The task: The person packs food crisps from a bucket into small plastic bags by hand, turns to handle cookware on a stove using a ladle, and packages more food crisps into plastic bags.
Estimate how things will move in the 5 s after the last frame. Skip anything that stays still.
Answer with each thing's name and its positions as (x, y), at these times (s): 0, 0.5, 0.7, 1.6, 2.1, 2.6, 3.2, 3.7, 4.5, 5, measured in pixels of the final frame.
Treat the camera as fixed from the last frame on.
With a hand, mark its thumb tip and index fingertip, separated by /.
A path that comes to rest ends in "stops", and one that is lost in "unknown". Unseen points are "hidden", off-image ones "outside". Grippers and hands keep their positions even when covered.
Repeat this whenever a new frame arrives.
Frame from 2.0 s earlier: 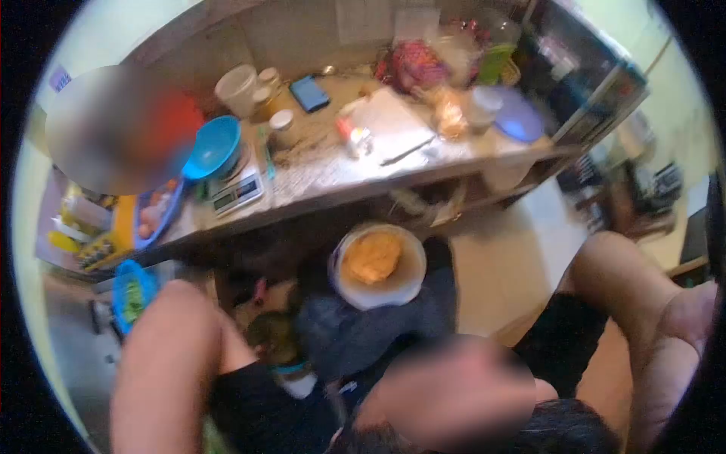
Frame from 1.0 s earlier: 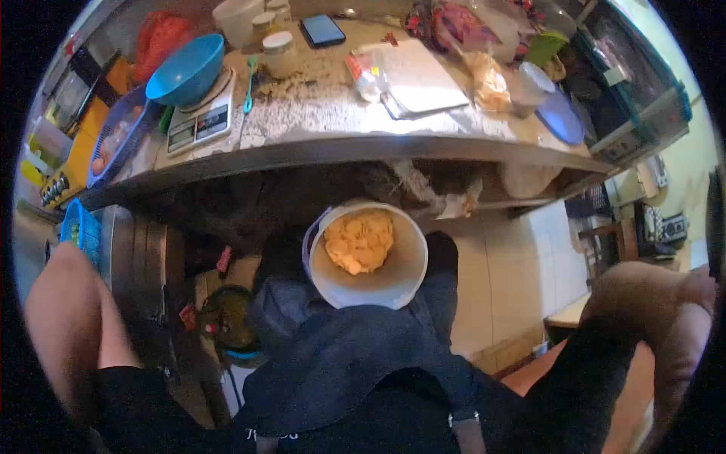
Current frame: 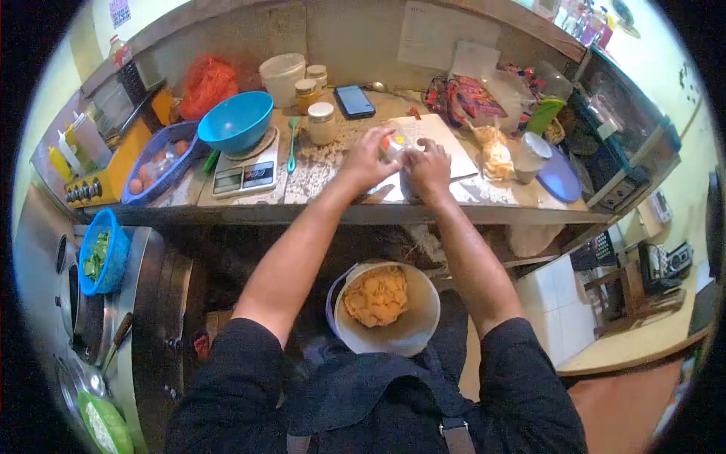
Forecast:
clear plastic bag: hidden hidden hidden hidden hidden hidden (449, 165) (446, 159) (440, 160) (430, 158)
pack of plastic bags with orange label: (394, 145) (388, 138) (382, 136) (378, 139) (380, 137) (378, 133) (375, 141) (382, 147) stops
metal ladle with wooden handle: (109, 358) (109, 358) (109, 358) (109, 358) (109, 358) (109, 358) (109, 358) (109, 358) (107, 373) hidden
left hand: (400, 162)/(393, 131) (403, 161)/(399, 162) (394, 162)/(390, 160) (387, 157)/(392, 152) (397, 166)/(393, 165) (396, 153)/(394, 150) (387, 157)/(382, 152) (228, 230)/(221, 234) (115, 357)/(113, 358) (64, 369)/(64, 368)
right hand: (406, 161)/(407, 155) (414, 159)/(414, 152) (414, 157)/(413, 148) (399, 160)/(399, 152) (400, 157)/(403, 160) (410, 166)/(411, 163) (491, 143)/(492, 140) (466, 152)/(465, 145) (459, 150)/(460, 144) (457, 150)/(459, 146)

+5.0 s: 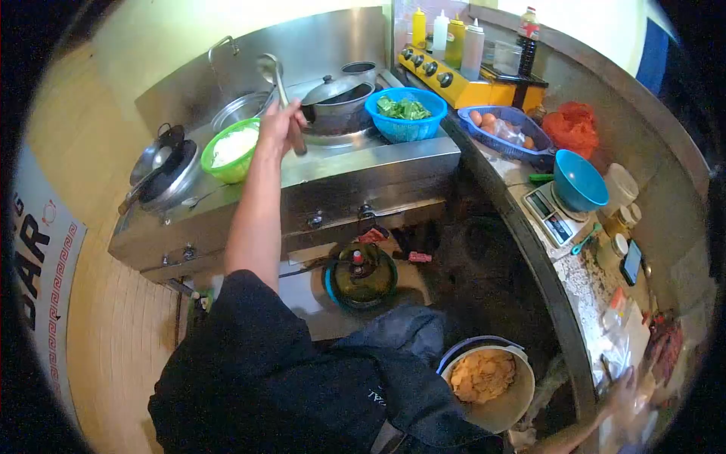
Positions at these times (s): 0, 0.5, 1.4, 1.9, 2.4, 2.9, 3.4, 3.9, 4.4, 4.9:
clear plastic bag: (615, 354) (615, 359) (619, 363) (614, 372) hidden hidden hidden hidden (616, 367) (614, 366)
metal ladle with wooden handle: (281, 95) (196, 80) (220, 67) (247, 57) (279, 44) (284, 48) (289, 44) (291, 42) (300, 57) (270, 107)
metal swivel faucet: (219, 44) (219, 44) (232, 43) (246, 35) (253, 31) (258, 29) stops
left hand: (296, 100)/(292, 99) (205, 82)/(205, 84) (224, 75)/(224, 77) (254, 61)/(254, 63) (284, 48)/(285, 49) (289, 47)/(290, 47) (293, 48)/(297, 49) (296, 48)/(300, 48) (306, 61)/(309, 60) (272, 118)/(272, 125)

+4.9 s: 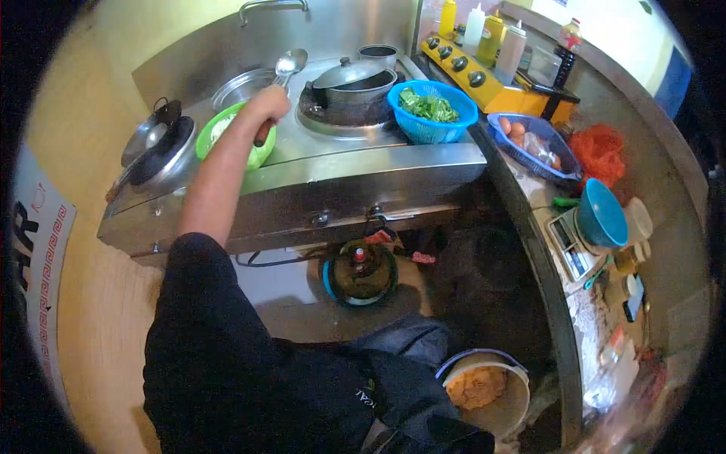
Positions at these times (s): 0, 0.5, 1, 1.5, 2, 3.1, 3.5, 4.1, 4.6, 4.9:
clear plastic bag: (601, 395) (593, 402) (593, 404) (607, 421) (542, 410) (498, 410) (506, 400) (498, 401) (473, 426) (473, 434)
metal ladle with wooden handle: (279, 91) (297, 130) (298, 143) stops
left hand: (280, 104)/(280, 111) (310, 144)/(308, 142) (311, 155)/(305, 152) (500, 281)/(516, 260) (518, 412)/(542, 381) (479, 414)/(496, 401) (481, 421)/(509, 395) (498, 370)/(511, 359) (481, 385)/(488, 376) (465, 441)/(460, 433)
right hand: (616, 406)/(618, 406) (612, 410)/(616, 406) (613, 414)/(618, 409) (622, 425)/(631, 423) (559, 410)/(585, 397) (510, 411)/(526, 399) (524, 401)/(540, 392) (519, 424)/(539, 411) (495, 446)/(519, 434) (474, 430)/(491, 425)

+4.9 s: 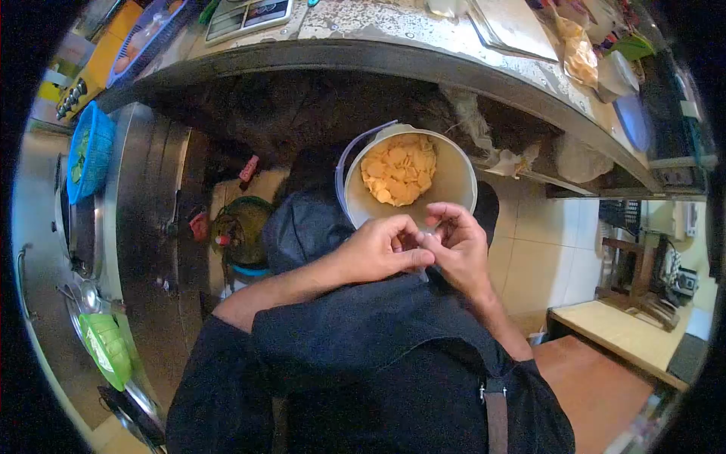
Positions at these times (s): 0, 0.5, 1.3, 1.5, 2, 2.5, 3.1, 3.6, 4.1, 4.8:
clear plastic bag: (427, 239) (399, 255) (355, 268) (368, 263) (376, 268) (384, 257) (414, 208) (402, 204) (388, 206) (409, 185)
small handful of yellow crisps: hidden hidden hidden hidden (385, 198) (426, 185) hidden hidden hidden hidden
left hand: (428, 259)/(416, 255) (381, 246)/(382, 240) (333, 271)/(336, 268) (354, 274)/(346, 269) (374, 277)/(356, 269) (390, 251)/(376, 241) (412, 205)/(405, 203) (387, 189)/(391, 191) (385, 187)/(385, 185) (409, 185)/(410, 169)
right hand: (422, 236)/(432, 207) (420, 274)/(419, 248) (368, 180)/(373, 172) (373, 170)/(378, 168) (372, 179)/(378, 178) (436, 197)/(431, 191) (429, 218)/(440, 199) (414, 213)/(425, 208) (383, 204)/(388, 187) (446, 198)/(454, 186)

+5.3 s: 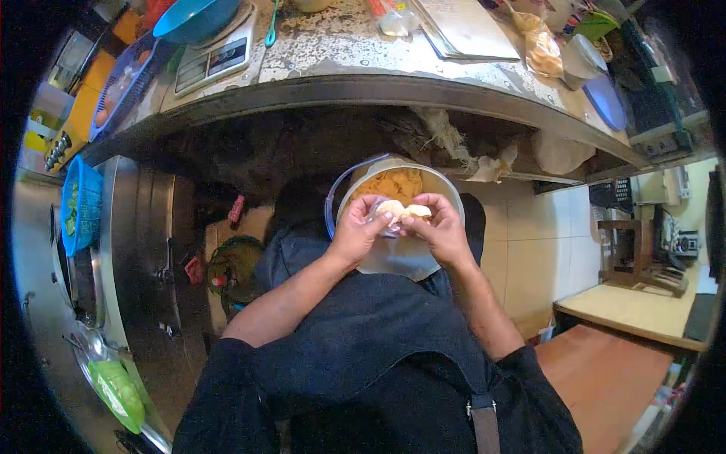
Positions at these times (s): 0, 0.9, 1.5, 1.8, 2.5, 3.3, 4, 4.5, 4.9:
clear plastic bag: (388, 220) (391, 224) (395, 229) (394, 237) (389, 238) (381, 245) (375, 247) (381, 230) (393, 231)
small handful of yellow crisps: (404, 210) (404, 215) (401, 227) (399, 237) (418, 232) hidden hidden hidden hidden
left hand: (391, 214)/(388, 201) (389, 213)/(393, 207) (392, 221)/(397, 214) (389, 222)/(391, 223) (382, 233)/(388, 225) (373, 243)/(373, 236) (370, 239)/(364, 239) (373, 231)/(369, 227) (382, 223)/(381, 221)
right hand: (408, 217)/(414, 201) (408, 220)/(413, 208) (409, 227)/(405, 209) (408, 231)/(408, 202) (428, 230)/(428, 209) (459, 249)/(450, 237) (365, 244)/(365, 238) (408, 234)/(406, 226) (422, 243)/(415, 223)

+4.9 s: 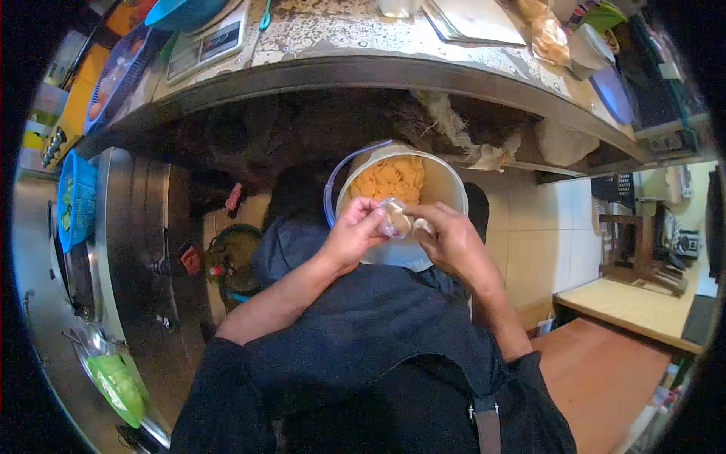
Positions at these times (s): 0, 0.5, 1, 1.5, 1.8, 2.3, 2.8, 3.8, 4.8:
clear plastic bag: (392, 219) (378, 234) (363, 246) (362, 244) (368, 240) (388, 221) (388, 219) (382, 226) (395, 221)
small handful of yellow crisps: (411, 222) (380, 230) hidden hidden hidden hidden hidden hidden hidden
small handful of yellow crisps: hidden hidden hidden hidden (399, 179) (425, 199) hidden hidden hidden
left hand: (380, 210)/(380, 208) (375, 232)/(364, 221) (363, 248)/(349, 238) (365, 253)/(354, 235) (365, 235)/(358, 228) (377, 216)/(375, 212) (383, 214)/(380, 202) (374, 214)/(374, 214) (383, 210)/(384, 206)
right hand: (422, 232)/(416, 211) (415, 197)/(417, 185) (393, 184)/(397, 185) (386, 189)/(387, 188) (393, 181)/(395, 182) (437, 214)/(433, 204) (408, 209)/(411, 205) (386, 229)/(384, 222) (416, 215)/(412, 203)

